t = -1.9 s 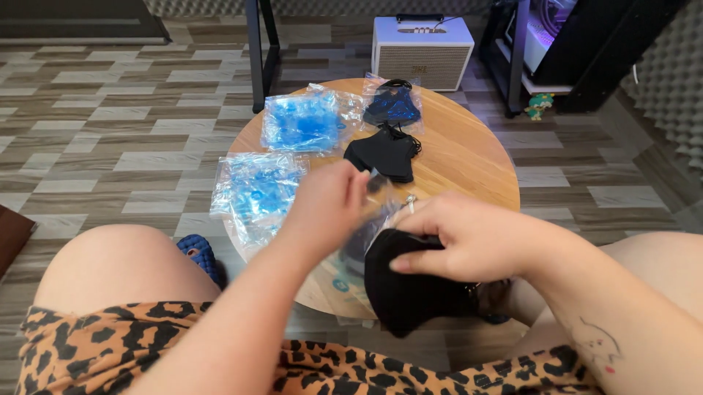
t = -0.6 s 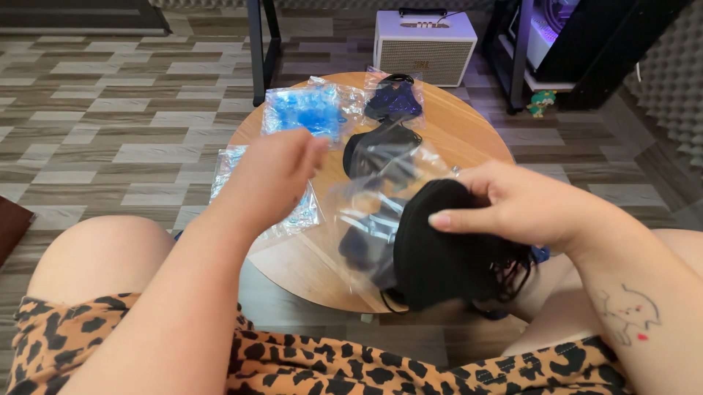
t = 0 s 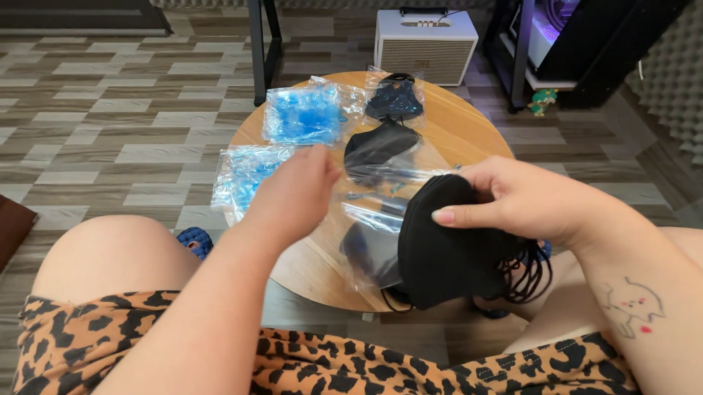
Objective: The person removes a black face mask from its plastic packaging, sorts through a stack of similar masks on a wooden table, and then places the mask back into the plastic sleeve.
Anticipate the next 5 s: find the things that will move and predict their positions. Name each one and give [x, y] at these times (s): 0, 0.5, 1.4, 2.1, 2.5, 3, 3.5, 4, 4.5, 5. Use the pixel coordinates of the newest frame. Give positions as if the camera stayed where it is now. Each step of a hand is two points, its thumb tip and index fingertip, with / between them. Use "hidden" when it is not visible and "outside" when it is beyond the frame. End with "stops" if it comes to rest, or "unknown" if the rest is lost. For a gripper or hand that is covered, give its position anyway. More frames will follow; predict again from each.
stack of black face masks: [453, 244] [472, 254] [469, 210] [418, 231] [409, 224] [434, 182] [414, 205] [416, 195] [426, 217] [381, 160]
clear plastic sleeve: [379, 214] [389, 243] [369, 171] [369, 154] [390, 136] [384, 160] [388, 151] [377, 151] [393, 167] [378, 160]
left hand: [334, 170]/[323, 183] [371, 203]/[350, 151] [309, 165]/[302, 184] [374, 165]/[360, 204] [388, 154]/[357, 192] [371, 153]/[341, 185] [379, 154]/[387, 180] [411, 167]/[405, 150] [421, 176]/[428, 192] [338, 110]/[353, 120]
right hand: [439, 218]/[424, 222] [452, 224]/[443, 237] [456, 187]/[428, 161] [407, 195]/[382, 201] [417, 181]/[392, 189] [435, 142]/[424, 154] [402, 167]/[406, 176] [396, 172]/[399, 161] [399, 195]/[391, 184] [453, 160]/[450, 163]

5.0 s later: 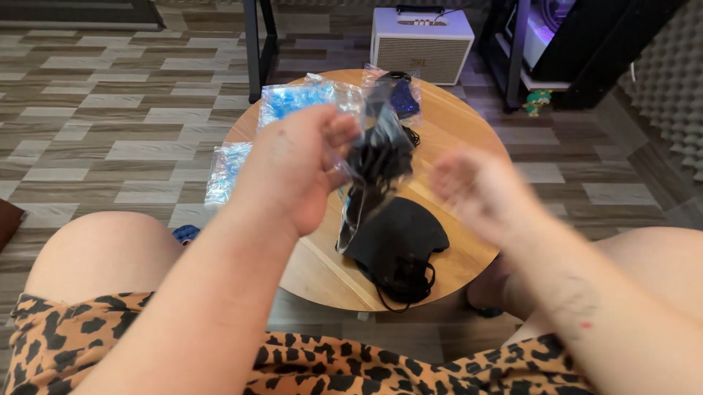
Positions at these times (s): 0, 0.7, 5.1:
stack of black face masks: [377, 159] [382, 175] hidden
clear plastic sleeve: [373, 159] [382, 171] hidden
left hand: [334, 108]/[349, 119] [342, 138]/[289, 125] [333, 185]/[336, 188]
right hand: [449, 160]/[445, 163] [403, 152]/[397, 161] unknown

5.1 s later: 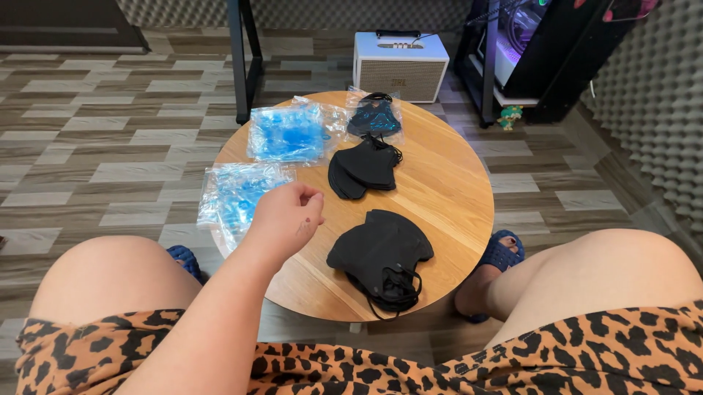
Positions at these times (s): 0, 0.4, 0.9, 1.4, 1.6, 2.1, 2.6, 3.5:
left hand: [322, 200]/[324, 204] [322, 200]/[324, 204] [320, 200]/[322, 204] [316, 195]/[322, 203] [314, 198]/[319, 206] [333, 241]/[323, 243] [330, 259]/[314, 261] [324, 260]/[305, 273]

